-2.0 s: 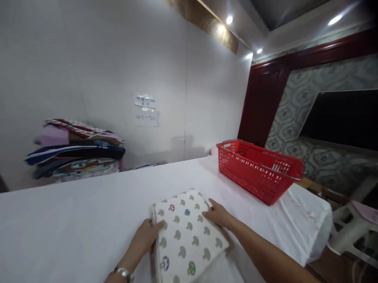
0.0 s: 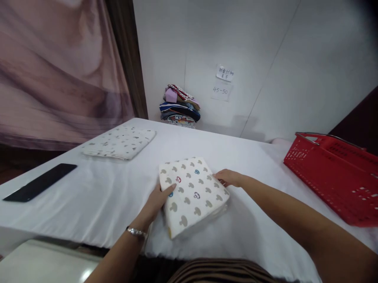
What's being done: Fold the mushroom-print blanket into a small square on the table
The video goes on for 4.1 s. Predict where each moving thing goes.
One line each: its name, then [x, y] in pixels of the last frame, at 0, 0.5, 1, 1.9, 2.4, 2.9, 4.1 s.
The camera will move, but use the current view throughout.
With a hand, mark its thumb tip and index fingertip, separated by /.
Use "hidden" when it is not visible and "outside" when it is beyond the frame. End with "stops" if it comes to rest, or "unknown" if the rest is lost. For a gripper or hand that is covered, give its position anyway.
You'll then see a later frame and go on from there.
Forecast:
mushroom-print blanket: [191, 193] [187, 196] [189, 195] [217, 182] [216, 184] [222, 185] [244, 190]
left hand: [175, 186]/[173, 184] [167, 193]/[169, 186] [167, 192]/[168, 188] [199, 179]/[191, 174] [197, 182]/[193, 175] [209, 176]/[204, 172] [243, 196]/[241, 179]
right hand: [211, 174]/[213, 179] [205, 184]/[208, 184] [210, 178]/[203, 186] [235, 179]/[229, 183] [233, 184]/[232, 184] [235, 180]/[233, 175] [236, 195]/[239, 184]

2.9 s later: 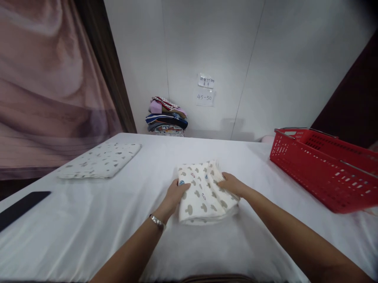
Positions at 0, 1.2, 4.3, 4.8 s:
mushroom-print blanket: [204, 193] [222, 195] hidden hidden
left hand: [191, 184]/[188, 181] [221, 202]/[221, 184] [136, 178]/[141, 172] [108, 160]/[107, 161]
right hand: [219, 185]/[218, 180] [216, 201]/[222, 188] unknown

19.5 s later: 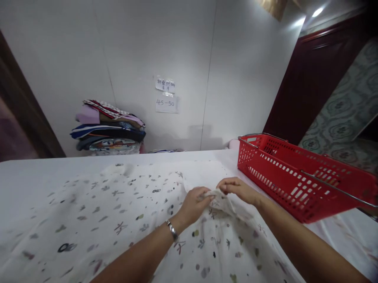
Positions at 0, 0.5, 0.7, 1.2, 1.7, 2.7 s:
white cloth with small scattered prints: [139, 220] [144, 217] [142, 225] outside outside outside
left hand: [213, 195]/[213, 193] [201, 198]/[202, 203] [195, 200]/[196, 205] [175, 280]/outside outside outside
right hand: [222, 182]/[220, 187] [216, 166]/[218, 169] [220, 171]/[222, 172] outside/[176, 267] [193, 263]/[192, 270] outside

